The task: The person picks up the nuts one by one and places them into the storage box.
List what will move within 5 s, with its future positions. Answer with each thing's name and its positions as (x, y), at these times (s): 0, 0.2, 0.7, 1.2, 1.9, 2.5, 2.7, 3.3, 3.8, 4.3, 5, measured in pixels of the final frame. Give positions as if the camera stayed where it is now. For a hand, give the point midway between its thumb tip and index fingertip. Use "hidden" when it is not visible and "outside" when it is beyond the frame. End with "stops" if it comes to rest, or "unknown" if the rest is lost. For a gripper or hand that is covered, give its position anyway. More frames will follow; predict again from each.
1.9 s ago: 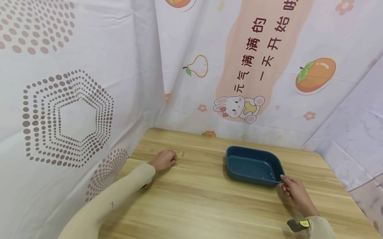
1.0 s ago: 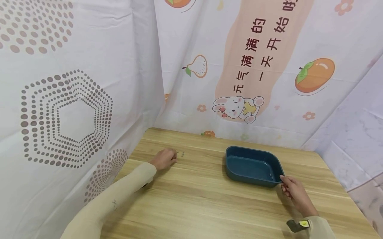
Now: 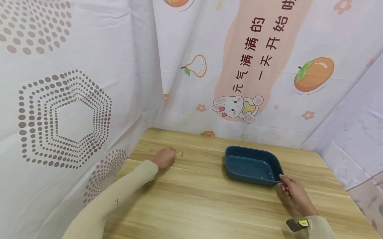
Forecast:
left hand: (171, 159) (171, 159) (171, 159) (173, 158) (179, 157) (183, 156) (185, 156) (191, 156) (196, 156) (202, 157) (210, 158)

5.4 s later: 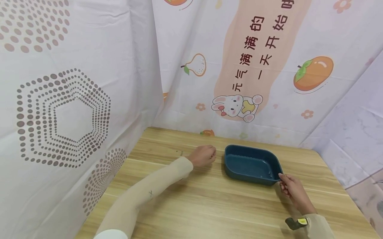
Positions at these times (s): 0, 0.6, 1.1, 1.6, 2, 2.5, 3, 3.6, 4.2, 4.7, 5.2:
left hand: (213, 157) (220, 159) (225, 161) (226, 162) (227, 162) (227, 162) (218, 160) (195, 155) (181, 154) (174, 154) (174, 154)

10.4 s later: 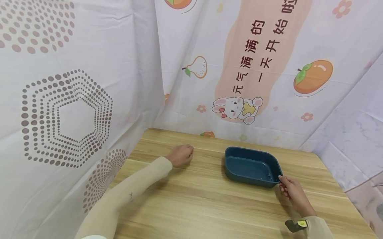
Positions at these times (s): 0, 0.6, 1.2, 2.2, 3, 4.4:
left hand: (190, 156) (195, 156) (203, 157) (215, 160) (223, 163) (225, 164)

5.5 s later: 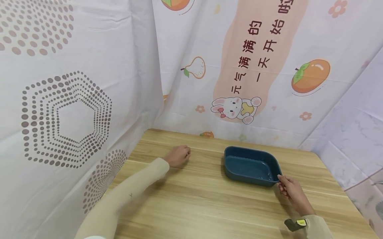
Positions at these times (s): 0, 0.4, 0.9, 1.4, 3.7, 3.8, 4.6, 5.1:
left hand: (188, 157) (181, 158) (178, 160) (179, 160) unknown

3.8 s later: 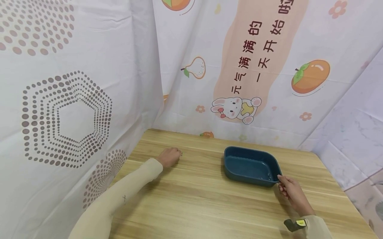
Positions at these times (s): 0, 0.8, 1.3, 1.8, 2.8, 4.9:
left hand: (176, 158) (179, 158) (181, 158) (184, 157) (195, 157) unknown

